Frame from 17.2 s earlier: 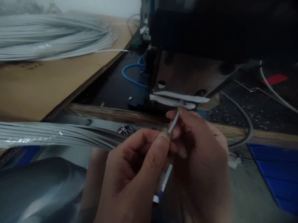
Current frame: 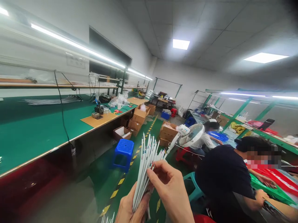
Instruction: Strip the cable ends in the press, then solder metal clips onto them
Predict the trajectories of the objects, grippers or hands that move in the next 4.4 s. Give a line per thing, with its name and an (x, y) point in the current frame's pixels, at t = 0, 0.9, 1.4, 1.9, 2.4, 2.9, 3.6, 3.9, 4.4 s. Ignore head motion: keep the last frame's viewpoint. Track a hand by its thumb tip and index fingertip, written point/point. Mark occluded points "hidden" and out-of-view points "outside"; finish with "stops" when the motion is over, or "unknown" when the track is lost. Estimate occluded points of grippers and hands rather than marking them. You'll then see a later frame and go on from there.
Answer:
bundle of white cables: (145, 173) (159, 170) (159, 169) (159, 168) (159, 168) (160, 165) (161, 166) (166, 165) (181, 162)
left hand: (151, 188)/(153, 183) (164, 183)/(163, 196) (163, 181)/(161, 199) (162, 178)/(162, 190) (161, 176)/(161, 185) (162, 169)/(161, 187) (161, 167)/(163, 176) (166, 167)/(166, 183) (179, 166)/(179, 179)
right hand: (146, 168)/(148, 173) (174, 156)/(178, 149) (169, 152)/(173, 155) (165, 160)/(163, 154) (161, 161)/(162, 161) (173, 142)/(174, 143) (162, 163)/(161, 161) (170, 162)/(172, 165) (190, 143)/(190, 141)

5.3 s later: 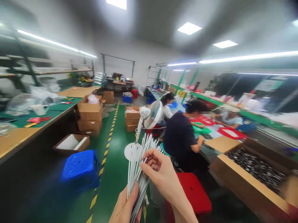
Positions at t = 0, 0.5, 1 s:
bundle of white cables: (139, 172) (155, 156) (157, 152)
right hand: (140, 163)/(142, 161) (153, 150)/(156, 155) (162, 142)/(162, 149)

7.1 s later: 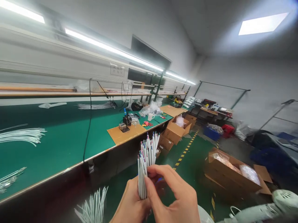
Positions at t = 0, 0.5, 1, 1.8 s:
bundle of white cables: (145, 168) (156, 147) (168, 140) (176, 138)
left hand: (168, 189)/(168, 176) (172, 156)/(170, 149) (176, 146)/(175, 142) (183, 147)/(182, 144)
right hand: (149, 177)/(145, 174) (158, 147)/(160, 149) (174, 139)/(171, 135) (178, 138)/(174, 130)

